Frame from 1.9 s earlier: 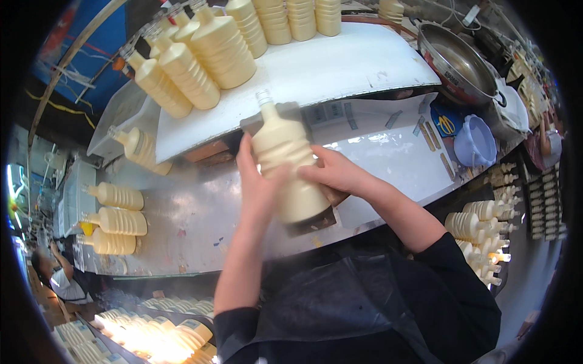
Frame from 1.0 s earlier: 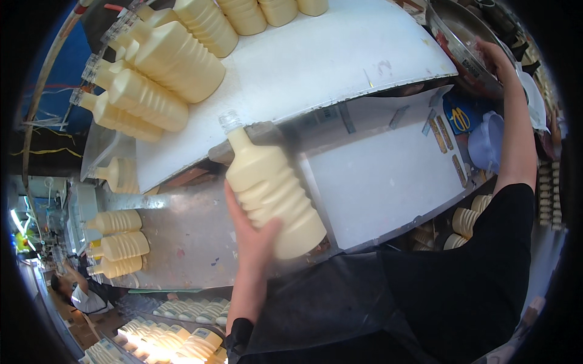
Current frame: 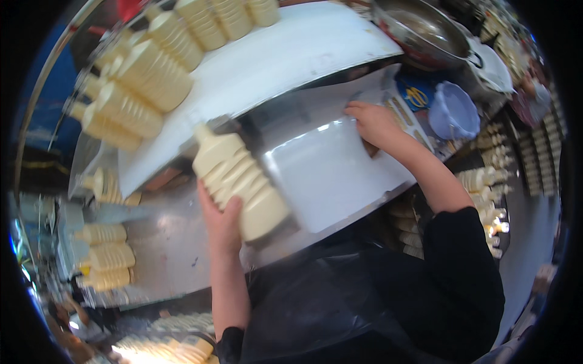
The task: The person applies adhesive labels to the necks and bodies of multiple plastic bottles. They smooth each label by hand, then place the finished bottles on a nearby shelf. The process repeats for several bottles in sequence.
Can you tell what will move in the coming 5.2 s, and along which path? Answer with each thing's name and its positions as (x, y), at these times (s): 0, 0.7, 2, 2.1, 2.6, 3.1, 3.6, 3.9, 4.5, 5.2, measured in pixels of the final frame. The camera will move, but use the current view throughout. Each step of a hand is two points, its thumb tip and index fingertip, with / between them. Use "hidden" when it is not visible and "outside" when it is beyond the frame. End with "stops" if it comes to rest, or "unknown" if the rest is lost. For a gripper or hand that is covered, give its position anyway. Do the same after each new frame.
cream ribbed bottle: (239, 185) (238, 185) (223, 181) (223, 181) (223, 181) (223, 181) (223, 181) (223, 181) (228, 175) (228, 176)
brown flat scraper: (370, 147) (404, 164) (389, 210) (365, 216) (310, 223) (278, 183) (274, 185) (272, 186) (274, 181) (277, 183)
gold strip label: (395, 114) (394, 112) (360, 180) (324, 182) (240, 198) (212, 161) (214, 157) stops
left hand: (236, 196)/(205, 174) (230, 200)/(202, 174) (283, 205)/(263, 190) (304, 200)/(290, 187) (229, 190)/(228, 183) (193, 170)/(196, 175) (195, 174)/(199, 179) (199, 175)/(197, 175) (215, 160)/(202, 155) (213, 158)/(203, 152)
right hand: (359, 119)/(348, 111) (404, 132)/(400, 124) (366, 176)/(363, 181) (335, 176)/(328, 180) (261, 196)/(247, 170) (236, 149)/(243, 154) (237, 149)/(244, 152) (237, 150)/(244, 151) (236, 142)/(241, 133) (235, 145)/(231, 141)

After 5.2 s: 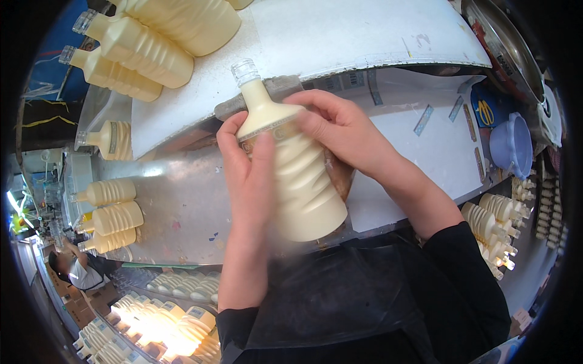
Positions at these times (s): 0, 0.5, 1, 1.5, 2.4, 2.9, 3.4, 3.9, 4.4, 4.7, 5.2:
brown flat scraper: (340, 177) (337, 178) (340, 176) (338, 175) (334, 183) (339, 177) (337, 176) (341, 169) (340, 173) (341, 164) (323, 126)
left hand: (263, 130)/(246, 116) (264, 129)/(249, 117) (261, 129)/(249, 117) (260, 131)/(247, 117) (262, 132)/(248, 117) (262, 131)/(248, 116) (255, 131)/(249, 116) (243, 130)/(246, 117) (246, 128)/(253, 116) (247, 126)/(255, 115) (239, 132)/(260, 118)
right hand: (296, 118)/(287, 108) (295, 122)/(287, 111) (296, 115)/(284, 108) (298, 114)/(284, 109) (293, 128)/(291, 109) (295, 117)/(286, 109) (294, 123)/(287, 110) (297, 114)/(289, 107) (296, 117)/(287, 109) (306, 106)/(292, 108) (329, 110)/(329, 91)

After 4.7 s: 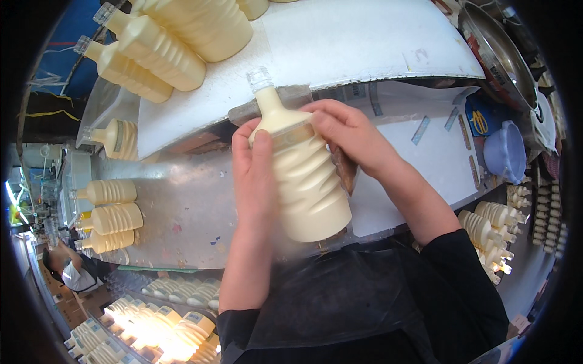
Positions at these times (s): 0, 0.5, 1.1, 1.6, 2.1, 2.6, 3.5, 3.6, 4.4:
brown flat scraper: (345, 169) (330, 133) (342, 172) (343, 175) (347, 171) (346, 126) hidden hidden (253, 142)
gold strip label: (288, 136) (286, 139) (285, 137) (288, 139) (293, 137) (293, 138) (300, 134) (299, 133) hidden
left hand: (258, 130)/(265, 121) (249, 136)/(268, 125) (249, 134)/(260, 124) (259, 136)/(265, 127) (262, 138)/(266, 125) (255, 136)/(263, 129) (238, 142)/(265, 127) (237, 142)/(265, 126) (264, 148)/(261, 127)
right hand: (314, 114)/(300, 115) (336, 118)/(335, 101) (304, 127)/(307, 113) (303, 128)/(308, 116) (308, 127)/(311, 115) (346, 103)/(335, 100) (282, 197)/(260, 185) (283, 191)/(261, 178) (276, 136)/(253, 119)

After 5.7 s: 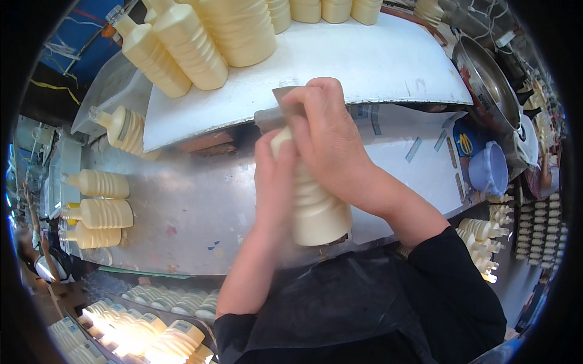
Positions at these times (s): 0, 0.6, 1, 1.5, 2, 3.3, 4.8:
cream ribbed bottle: (312, 182) (310, 179) (308, 175) (304, 176) (310, 186) (293, 177) (294, 176)
brown flat scraper: (289, 102) (303, 91) (326, 105) (314, 109) hidden (440, 141) (469, 143)
gold strip label: hidden (293, 146) (299, 145) (291, 146) hidden (280, 142) (282, 138)
wide translucent printed label: (450, 121) (450, 121) (450, 121) (450, 121) (450, 121) (450, 121) (467, 120)
left hand: (278, 139)/(284, 134) (303, 161)/(267, 132) (320, 184)/(268, 138) (318, 194)/(274, 158) (322, 186)/(272, 152) (289, 210)/(255, 168) (294, 201)/(257, 165)
right hand: (302, 119)/(296, 99) (315, 110)/(309, 87) (331, 115)/(332, 92) (321, 112)/(318, 92) (275, 127)/(273, 111) (449, 120)/(460, 113) (483, 117)/(481, 111)

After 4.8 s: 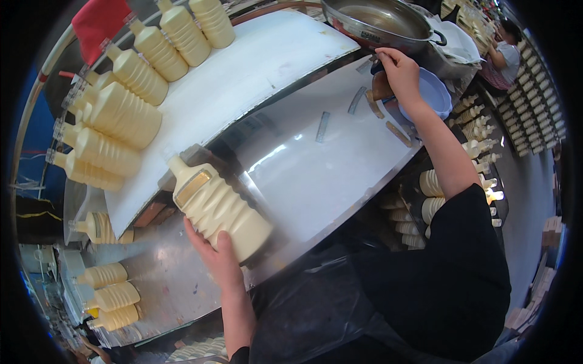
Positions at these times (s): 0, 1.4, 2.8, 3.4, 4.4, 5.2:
cream ribbed bottle: (219, 211) (210, 202) stops
brown flat scraper: (383, 86) (402, 105) (393, 23) (373, 135) (306, 236) (305, 235)
wide translucent printed label: (366, 66) (387, 77) hidden (304, 129) (244, 231) (248, 234)
left hand: (222, 233)/(187, 216) (303, 181)/(307, 148) (330, 117)/(328, 94) (305, 142)/(295, 137) (242, 256)/(234, 242) (227, 248)/(218, 239)
right hand: (381, 53)/(377, 47) (392, 74)/(392, 72) (379, 6)/(380, 4) (317, 114)/(324, 104) (254, 219)/(257, 215) (265, 214)/(269, 210)

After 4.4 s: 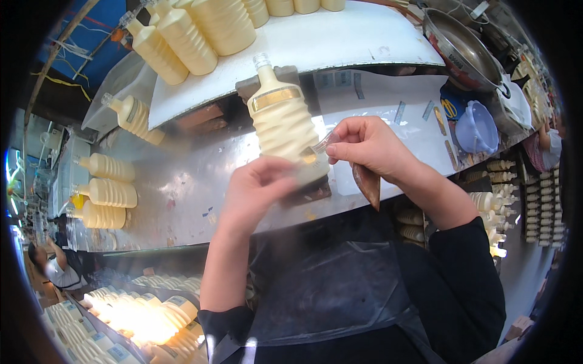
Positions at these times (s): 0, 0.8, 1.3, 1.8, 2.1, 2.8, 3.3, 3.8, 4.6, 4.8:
brown flat scraper: (367, 184) (351, 193) (341, 192) (341, 194) (340, 194) (343, 198) (353, 191) (354, 192) (352, 212) (350, 203)
wide translucent printed label: (312, 157) (300, 169) (299, 171) (296, 174) (296, 173) (297, 172) (299, 170) (300, 169) (289, 172) (295, 172)
left hand: (295, 182)/(290, 167) (273, 175)/(266, 164) (278, 170)/(258, 155) (271, 172)/(260, 156) (265, 172)/(261, 155) (268, 173)/(263, 156) (264, 178)/(261, 158) (290, 186)/(262, 159) stops
right hand: (327, 148)/(328, 147) (323, 158)/(326, 157) (315, 154)/(308, 152) (312, 156)/(308, 152) (313, 157)/(308, 151) (314, 165)/(308, 150) (328, 153)/(315, 146) (333, 163)/(319, 152) (333, 173)/(314, 150) (332, 168)/(315, 151)

